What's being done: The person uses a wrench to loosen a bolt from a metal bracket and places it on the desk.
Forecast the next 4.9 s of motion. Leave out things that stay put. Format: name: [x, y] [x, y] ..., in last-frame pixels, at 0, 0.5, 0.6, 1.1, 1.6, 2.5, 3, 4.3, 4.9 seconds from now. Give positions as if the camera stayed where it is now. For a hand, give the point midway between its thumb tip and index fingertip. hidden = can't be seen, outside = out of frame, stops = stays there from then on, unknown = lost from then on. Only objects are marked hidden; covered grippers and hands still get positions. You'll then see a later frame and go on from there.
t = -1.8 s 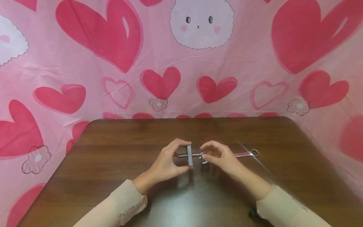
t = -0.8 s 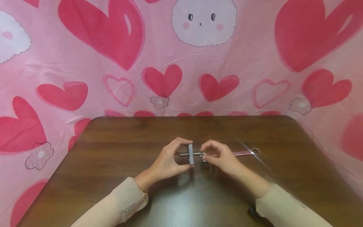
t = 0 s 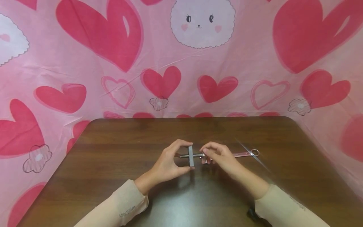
left hand: [193, 158] [193, 157] [193, 157] [193, 158] [193, 158] [190, 159] [189, 161] [192, 165] [191, 165]
right hand: [202, 152] [203, 157] [203, 157] [203, 153] [202, 154] [198, 156] [199, 160] [203, 165] [202, 160]

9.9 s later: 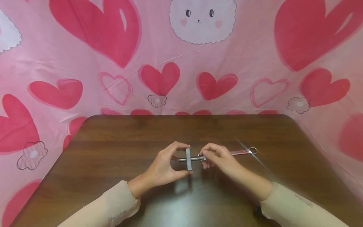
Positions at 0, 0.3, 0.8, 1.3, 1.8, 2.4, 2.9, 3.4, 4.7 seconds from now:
right hand: [201, 155] [201, 157] [201, 157] [202, 157] [202, 162] [202, 158] [203, 161] [202, 160] [202, 158]

